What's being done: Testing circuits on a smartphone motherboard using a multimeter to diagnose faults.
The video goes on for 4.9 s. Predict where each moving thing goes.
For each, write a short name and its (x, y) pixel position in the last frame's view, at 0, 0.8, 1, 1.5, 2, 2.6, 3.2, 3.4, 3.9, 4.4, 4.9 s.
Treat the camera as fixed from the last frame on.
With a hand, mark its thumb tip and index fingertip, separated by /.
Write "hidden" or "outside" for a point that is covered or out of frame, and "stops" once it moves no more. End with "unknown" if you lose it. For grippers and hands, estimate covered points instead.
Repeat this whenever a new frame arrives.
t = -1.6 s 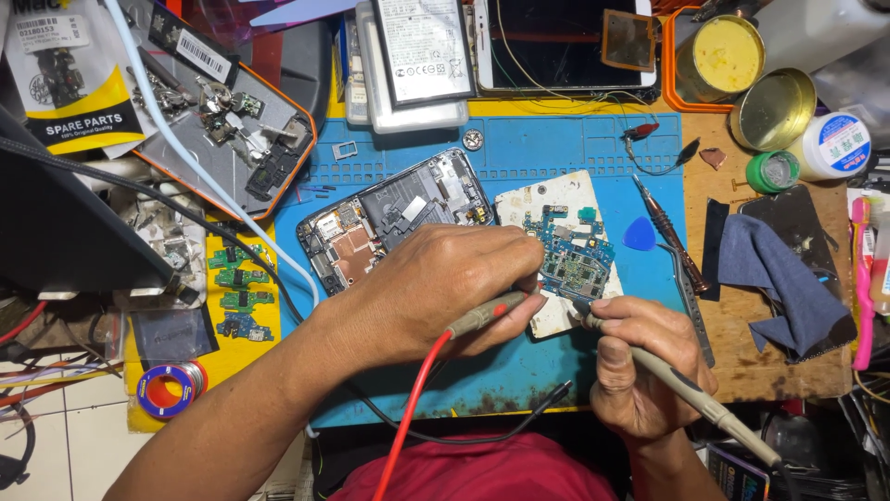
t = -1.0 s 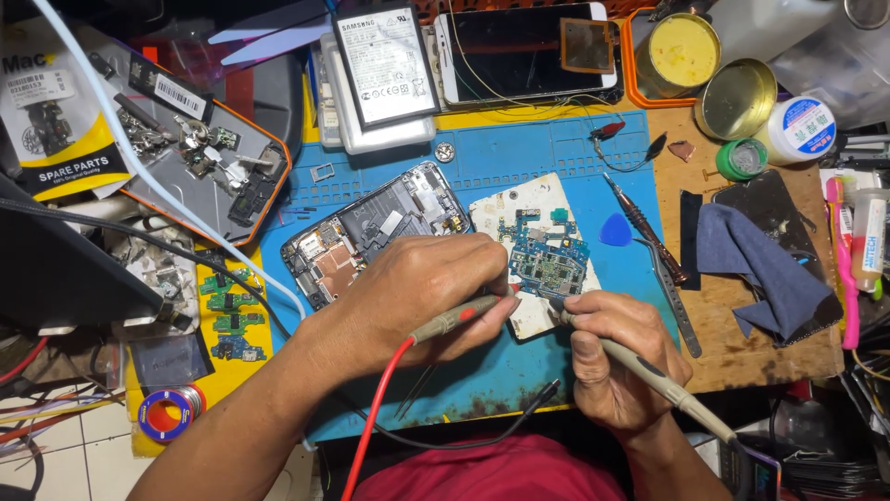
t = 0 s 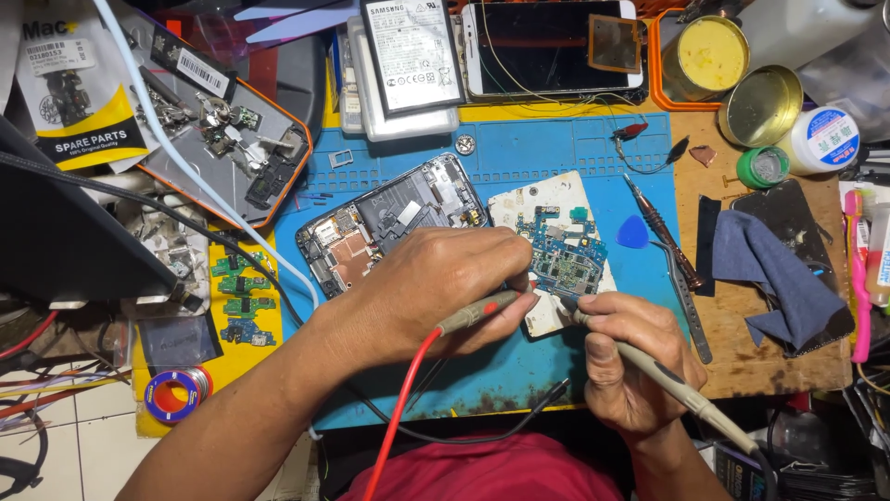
black-lead multimeter probe: (662, 374) (663, 387) (650, 400) (615, 420) (614, 417) (617, 414) (617, 414) (618, 414) (651, 440) (647, 422) (655, 414)
right hand: (598, 335)/(605, 321) (601, 346)/(610, 330) (604, 364)/(610, 344) (584, 388)/(577, 363) (581, 379)/(575, 354) (584, 378)/(578, 354) (583, 377)/(578, 353) (583, 378)/(577, 354) (618, 400)/(610, 378) (618, 380)/(612, 361) (627, 380)/(621, 361)

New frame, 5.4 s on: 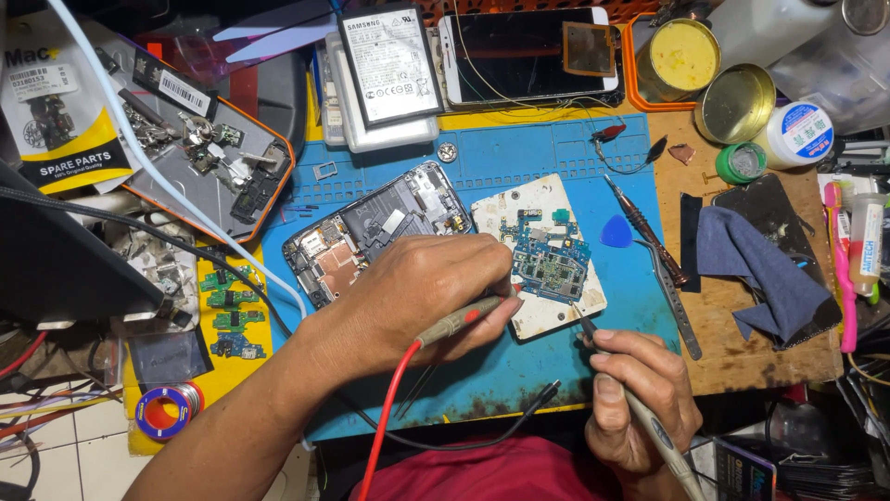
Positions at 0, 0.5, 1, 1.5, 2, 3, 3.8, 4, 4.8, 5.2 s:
black-lead multimeter probe: (641, 411) (640, 410) (640, 411) (642, 411) (643, 411) (639, 415) (678, 403) (679, 403) (668, 395) (667, 393)
right hand: (612, 378)/(605, 360) (613, 379)/(605, 360) (613, 378)/(605, 362) (615, 379)/(607, 363) (614, 378)/(606, 362) (612, 382)/(602, 365) (650, 384)/(647, 353) (645, 373)/(638, 350) (629, 355)/(625, 337) (630, 356)/(625, 337)

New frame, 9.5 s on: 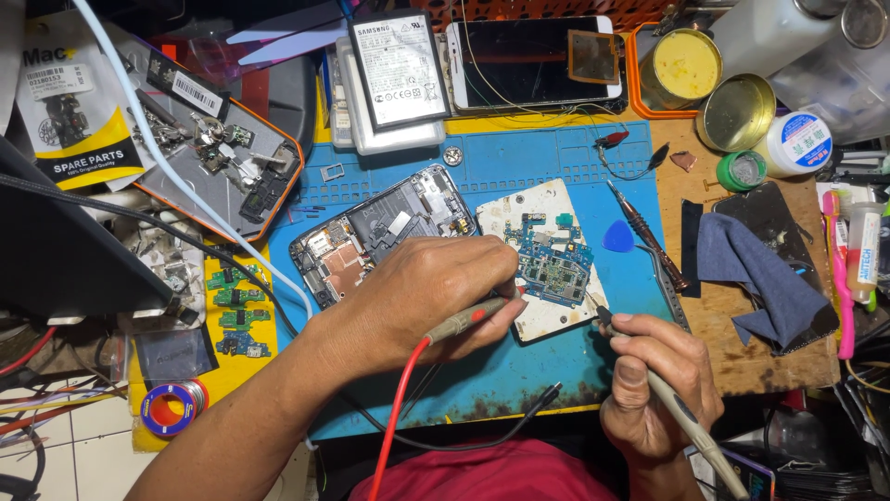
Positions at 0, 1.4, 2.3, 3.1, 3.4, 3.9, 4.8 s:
red-lead multimeter probe: (467, 319) (460, 291) (462, 297) (460, 296) (461, 302) (466, 305) (471, 302)
black-lead multimeter probe: (667, 395) (662, 397) (667, 398) (668, 398) (667, 397) (665, 392) (640, 366)
left hand: (521, 301)/(489, 293) (512, 260)/(488, 262) (510, 260)/(488, 263) (511, 260)/(487, 265) (514, 269)/(486, 274) stops
right hand: (632, 360)/(629, 344) (626, 360)/(621, 343) (633, 362)/(626, 341) (632, 366)/(631, 343) (632, 363)/(629, 342) (633, 364)/(628, 344) (603, 337)/(598, 315)

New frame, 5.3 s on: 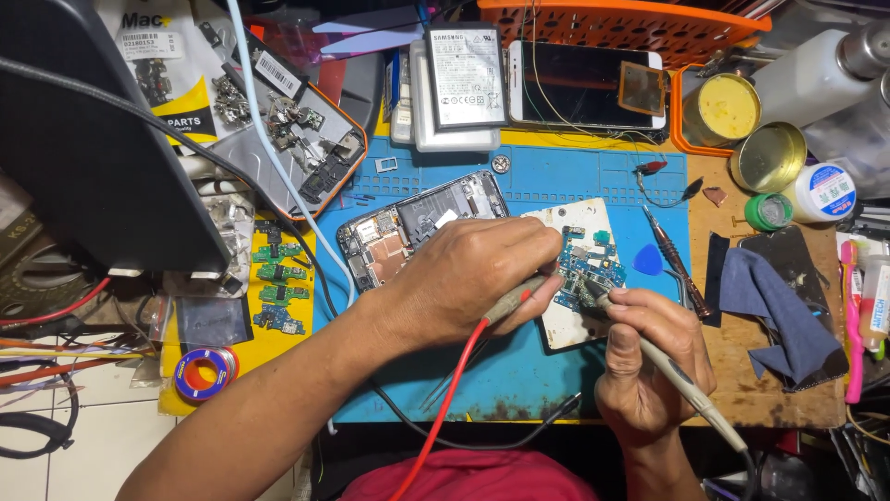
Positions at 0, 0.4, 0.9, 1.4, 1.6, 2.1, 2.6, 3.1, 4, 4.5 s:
black-lead multimeter probe: (661, 362) (653, 356) (646, 352) (646, 352) (646, 351) (646, 351) (645, 351) (646, 351) (679, 348) (683, 362)
right hand: (624, 326)/(620, 310) (615, 318)/(612, 303) (611, 315)/(607, 301) (612, 315)/(607, 300) (610, 315)/(607, 300) (611, 315)/(606, 300) (611, 315)/(606, 300) (614, 319)/(609, 304) (647, 318)/(636, 307) (648, 327)/(639, 315)

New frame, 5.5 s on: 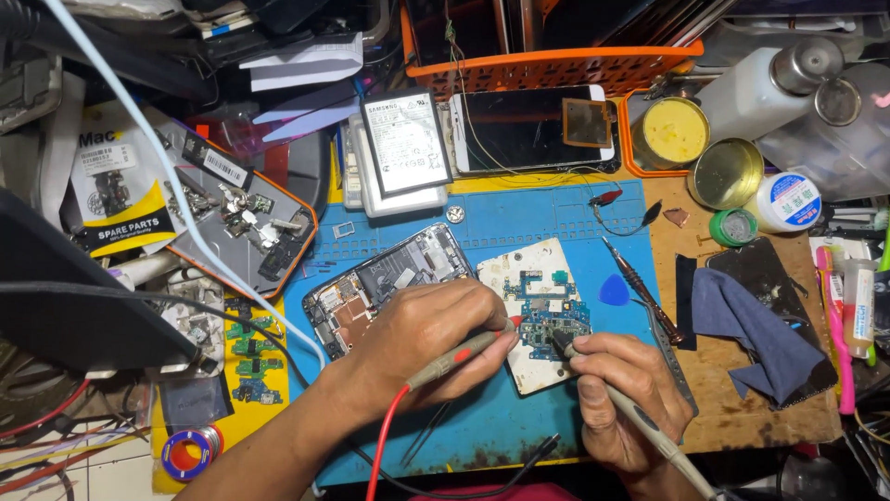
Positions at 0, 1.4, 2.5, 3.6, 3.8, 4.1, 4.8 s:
red-lead multimeter probe: (453, 359) (468, 369) stops

